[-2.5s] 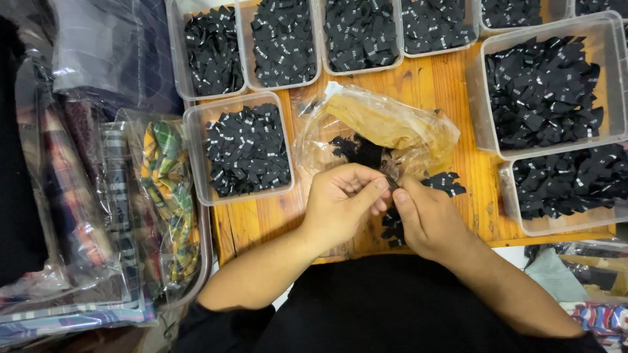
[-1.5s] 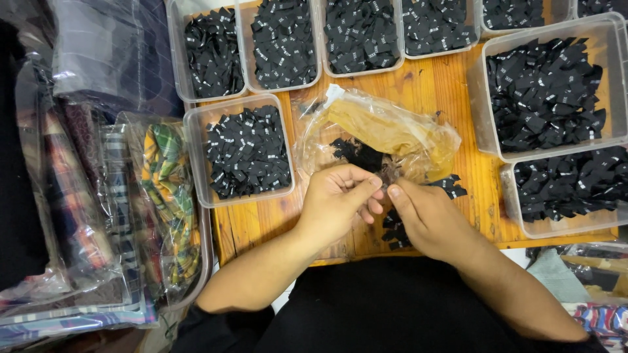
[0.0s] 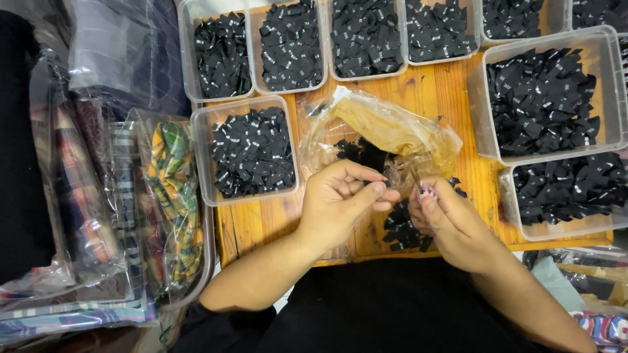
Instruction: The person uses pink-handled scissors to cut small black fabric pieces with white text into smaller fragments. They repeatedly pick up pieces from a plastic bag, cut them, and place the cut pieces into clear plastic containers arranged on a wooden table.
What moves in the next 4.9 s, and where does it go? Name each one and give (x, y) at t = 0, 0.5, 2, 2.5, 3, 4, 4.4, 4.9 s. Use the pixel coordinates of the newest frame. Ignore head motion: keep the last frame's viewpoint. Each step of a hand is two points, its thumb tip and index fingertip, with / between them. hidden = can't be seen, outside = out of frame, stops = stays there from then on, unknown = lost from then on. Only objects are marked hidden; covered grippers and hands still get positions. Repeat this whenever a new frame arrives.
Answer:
pink-handled thread snips: (425, 193) (404, 200) (400, 200) (398, 198) (394, 197) (401, 195) (397, 196) (395, 196)
right hand: (427, 196)/(403, 201) (406, 210)/(389, 217) (406, 202)/(394, 219) (406, 198)/(393, 220) (402, 197)/(394, 224) (408, 191)/(403, 224) (401, 197)/(393, 217) (402, 196)/(396, 218)

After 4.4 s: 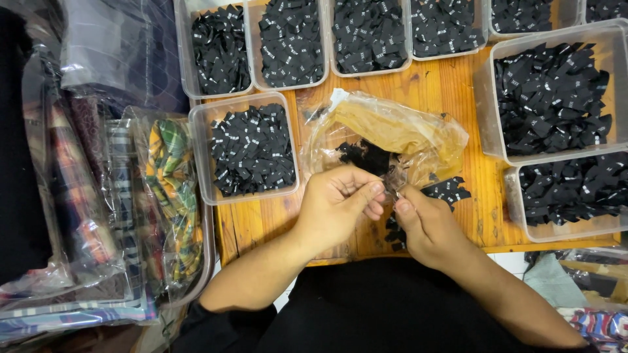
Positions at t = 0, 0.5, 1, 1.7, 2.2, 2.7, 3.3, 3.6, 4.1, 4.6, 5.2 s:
pink-handled thread snips: (399, 196) (398, 196) (434, 187) (458, 198) (469, 202) outside outside outside (442, 212) (415, 191) (412, 184)
small black fabric label: (383, 182) (384, 184) (377, 177) (394, 185) (439, 196) hidden hidden hidden hidden hidden hidden
left hand: (379, 183)/(384, 184) (379, 183)/(384, 185) (358, 171)/(382, 171) (387, 193)/(397, 181) (437, 208)/(445, 189) (418, 192)/(425, 183) (382, 164)/(384, 144) (406, 183)/(414, 174) (446, 224)/(442, 211) (419, 199)/(414, 192) (413, 192)/(408, 185)
right hand: (403, 197)/(396, 218) (404, 197)/(398, 218) (432, 193)/(414, 201) (426, 192)/(427, 188) (440, 201)/(443, 196) outside outside (625, 83)/(578, 99) (439, 235)/(463, 147) (448, 217)/(471, 227) (474, 209)/(462, 258)

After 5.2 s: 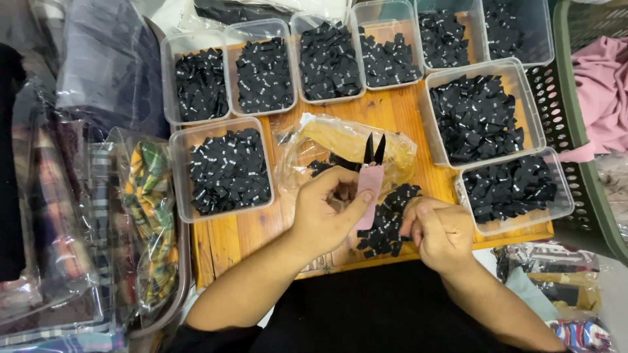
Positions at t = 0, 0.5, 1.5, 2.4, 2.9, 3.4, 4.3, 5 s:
pink-handled thread snips: (369, 184) (368, 186) (443, 215) (456, 221) (446, 223) (432, 224) (416, 219) (412, 229)
small black fabric label: hidden hidden hidden hidden hidden hidden (404, 205) (411, 219)
left hand: (370, 192)/(366, 186) (372, 194)/(369, 185) (377, 225)/(375, 199) (357, 230)/(367, 205) (370, 221)/(376, 217) (391, 207)/(392, 204) (411, 210)/(408, 205) (416, 220)/(414, 218)
right hand: (422, 202)/(419, 250) (516, 230)/(455, 165) (440, 198)/(414, 183) (439, 221)/(428, 216) (473, 217)/(416, 200) (429, 221)/(405, 221) (407, 225)/(401, 221) (407, 241)/(401, 209)

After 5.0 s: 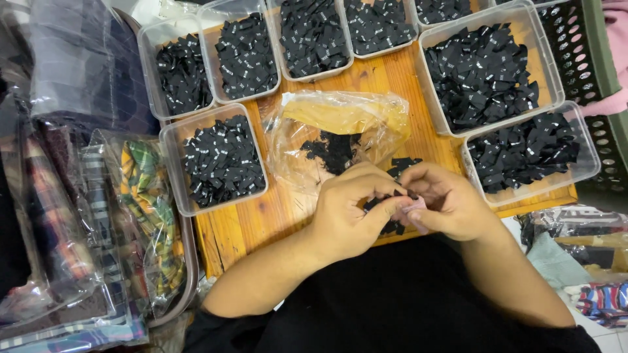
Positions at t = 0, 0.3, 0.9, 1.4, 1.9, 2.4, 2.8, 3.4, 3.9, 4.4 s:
pink-handled thread snips: (414, 204) (413, 204) (421, 190) (401, 184) (400, 178) (392, 188) (391, 187) (382, 185) (373, 183) (376, 182)
small black fabric label: (410, 194) (411, 197) (372, 176) (367, 170) (368, 171) (370, 173) (370, 173) (367, 173) (358, 173) (357, 171)
left hand: (411, 195)/(409, 194) (411, 201)/(409, 196) (368, 181)/(369, 155) (365, 173)/(368, 157) (365, 176)/(368, 167) (365, 171)/(368, 171) (365, 171)/(368, 170) (362, 172)/(366, 169) (355, 174)/(359, 173) (353, 172)/(358, 170)
right hand: (410, 216)/(402, 184) (400, 217)/(397, 227) (428, 189)/(397, 184) (404, 186)/(389, 182) (407, 180)/(388, 181) (391, 188)/(376, 187) (392, 186)/(381, 194) (391, 184)/(380, 199) (382, 184)/(380, 202) (383, 180)/(377, 195)

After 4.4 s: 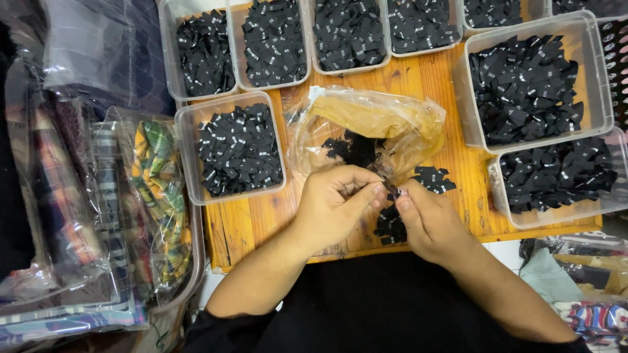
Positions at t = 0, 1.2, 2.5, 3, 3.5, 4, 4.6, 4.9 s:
pink-handled thread snips: (399, 193) (410, 192) (426, 193) (429, 190) (426, 192) (427, 188) (403, 191) (402, 193)
small black fabric label: (385, 183) (369, 175) (382, 184) (392, 181) (391, 186) (391, 186) (383, 177) (384, 179)
left hand: (380, 184)/(385, 182) (365, 175)/(369, 169) (377, 184)/(366, 176) (381, 181)/(374, 166) (388, 187)/(397, 178) (387, 184)/(391, 181) (378, 177)/(381, 170) (378, 180)/(381, 173)
right hand: (408, 193)/(397, 207) (409, 196)/(402, 183) (413, 205)/(409, 178) (398, 188)/(401, 184) (398, 190)/(398, 187) (399, 183)/(398, 182) (402, 197)/(395, 192) (400, 195)/(393, 196)

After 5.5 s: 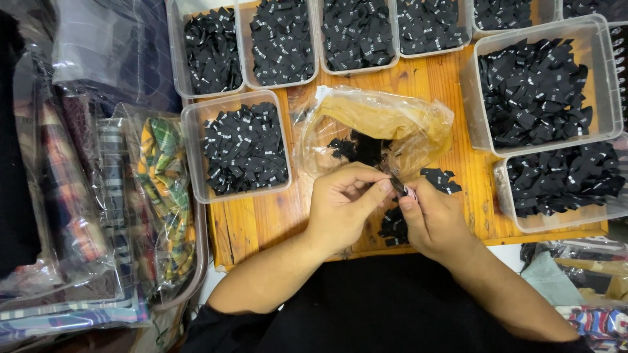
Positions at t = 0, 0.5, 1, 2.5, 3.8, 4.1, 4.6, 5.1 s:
pink-handled thread snips: (407, 193) (403, 190) (401, 189) (418, 184) hidden hidden hidden (450, 215)
small black fabric label: (392, 180) (390, 180) (387, 181) (372, 180) hidden hidden hidden hidden
left hand: (390, 184)/(391, 177) (389, 182)/(391, 178) (384, 182)/(386, 181) (370, 183)/(376, 175) outside outside outside (396, 223)/(404, 216)
right hand: (409, 192)/(398, 196) (405, 187)/(396, 198) (403, 189)/(398, 201) (424, 182)/(423, 207) (432, 214)/(425, 226) (442, 212)/(437, 228) (443, 197)/(439, 212) (466, 204)/(440, 220)

